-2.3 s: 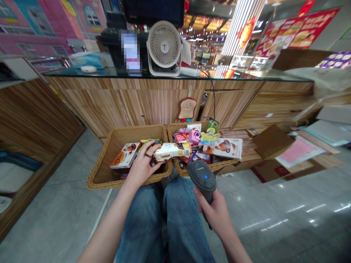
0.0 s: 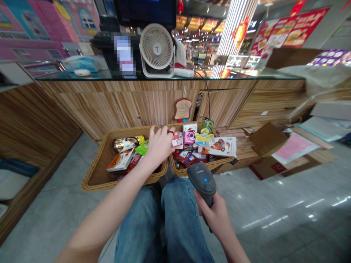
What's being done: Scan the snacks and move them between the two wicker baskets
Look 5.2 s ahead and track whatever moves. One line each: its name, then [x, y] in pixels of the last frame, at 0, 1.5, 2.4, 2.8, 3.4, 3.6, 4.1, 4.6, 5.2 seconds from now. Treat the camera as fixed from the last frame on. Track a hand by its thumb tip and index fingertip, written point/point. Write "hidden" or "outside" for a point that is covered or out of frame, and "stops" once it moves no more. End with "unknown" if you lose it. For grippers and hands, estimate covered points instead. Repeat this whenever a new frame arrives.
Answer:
dark gray barcode scanner: [202, 181] [186, 180] [197, 182] [201, 181] [200, 181] [199, 180] [190, 183] [186, 181] [182, 182]
red snack box: [177, 139] [165, 148] [140, 147] stops
small pink candy pack: hidden [177, 134] [177, 134] [177, 134] [180, 136] [179, 137] [165, 151] [165, 153] [164, 155]
left hand: [173, 146]/[174, 129] [155, 159]/[156, 143] [170, 144]/[168, 131] [177, 135]/[178, 132] [180, 142]/[179, 137] [179, 141]/[179, 136] [165, 156]/[165, 147] [164, 159]/[167, 149] [164, 158]/[167, 151]
right hand: [195, 192]/[199, 200] [181, 192]/[182, 193] [191, 193]/[192, 197] [194, 191]/[196, 196] [194, 191]/[195, 195] [194, 191]/[194, 195] [185, 195]/[184, 194] [180, 193]/[180, 191] [177, 193]/[177, 191]

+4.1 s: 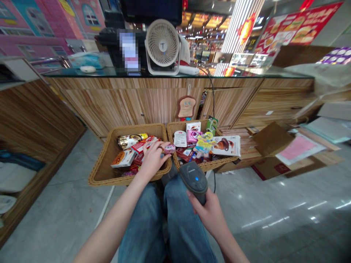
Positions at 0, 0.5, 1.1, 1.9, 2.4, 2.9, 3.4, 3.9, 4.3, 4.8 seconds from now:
dark gray barcode scanner: [194, 180] [190, 179] [186, 179] [191, 179] [195, 179] [200, 179] [200, 179] [199, 180] [187, 183] [186, 182]
small pink candy pack: [169, 148] [169, 151] [168, 152] [151, 153] hidden hidden hidden hidden hidden hidden
snack tub with white label: [180, 139] [180, 139] [180, 139] [180, 139] [180, 139] [181, 136] [180, 135] [177, 144] [171, 148] [171, 148]
left hand: [168, 154]/[169, 144] [168, 156]/[170, 146] [168, 156]/[171, 149] [154, 156]/[153, 148] [172, 147]/[170, 141] [191, 145]/[180, 142] [189, 142]/[181, 136] [177, 154]/[177, 135] [168, 162]/[166, 140] [166, 162]/[164, 139]
right hand: [189, 192]/[188, 191] [185, 190]/[184, 188] [181, 190]/[181, 188] [186, 191]/[186, 191] [190, 191]/[189, 192] [195, 189]/[195, 191] [195, 190]/[194, 191] [194, 191]/[193, 192] [185, 196]/[183, 189] [184, 195]/[181, 186]

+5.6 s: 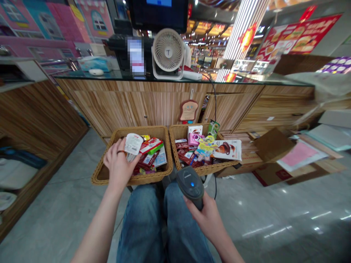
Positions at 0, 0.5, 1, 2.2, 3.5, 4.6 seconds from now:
dark gray barcode scanner: [191, 185] [197, 185] [203, 184] [193, 185] [193, 185] [214, 188]
snack tub with white label: [133, 145] [123, 163] stops
yellow and blue cartoon snack pack: [206, 148] [206, 148] [207, 147] [170, 151] [157, 149] [144, 158]
left hand: [141, 153]/[127, 138] [180, 152]/[179, 135] [203, 162]/[205, 137] [170, 163]/[166, 141] [156, 159]/[151, 139] [220, 159]/[231, 137]
right hand: [187, 198]/[185, 194] [194, 197]/[191, 191] [200, 196]/[198, 193] [189, 196]/[188, 192] [190, 197]/[189, 193] [209, 199]/[209, 201]

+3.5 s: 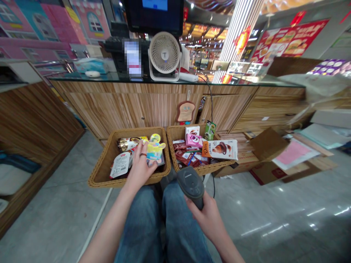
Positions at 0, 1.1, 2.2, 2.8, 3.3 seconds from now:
dark gray barcode scanner: [191, 185] [211, 188] [207, 181] stops
yellow and blue cartoon snack pack: [155, 150] [141, 159] [141, 159] [141, 159] hidden
white and orange Dove chocolate box: [220, 149] [226, 148] [187, 140] [187, 141] [151, 139]
left hand: [154, 160]/[148, 140] [217, 159]/[228, 138] [183, 147]/[181, 128] [184, 148]/[182, 128] [152, 150]/[151, 124]
right hand: [188, 197]/[186, 193] [207, 199]/[207, 201] [200, 193]/[202, 199] [200, 192]/[202, 202] [200, 193]/[203, 203]

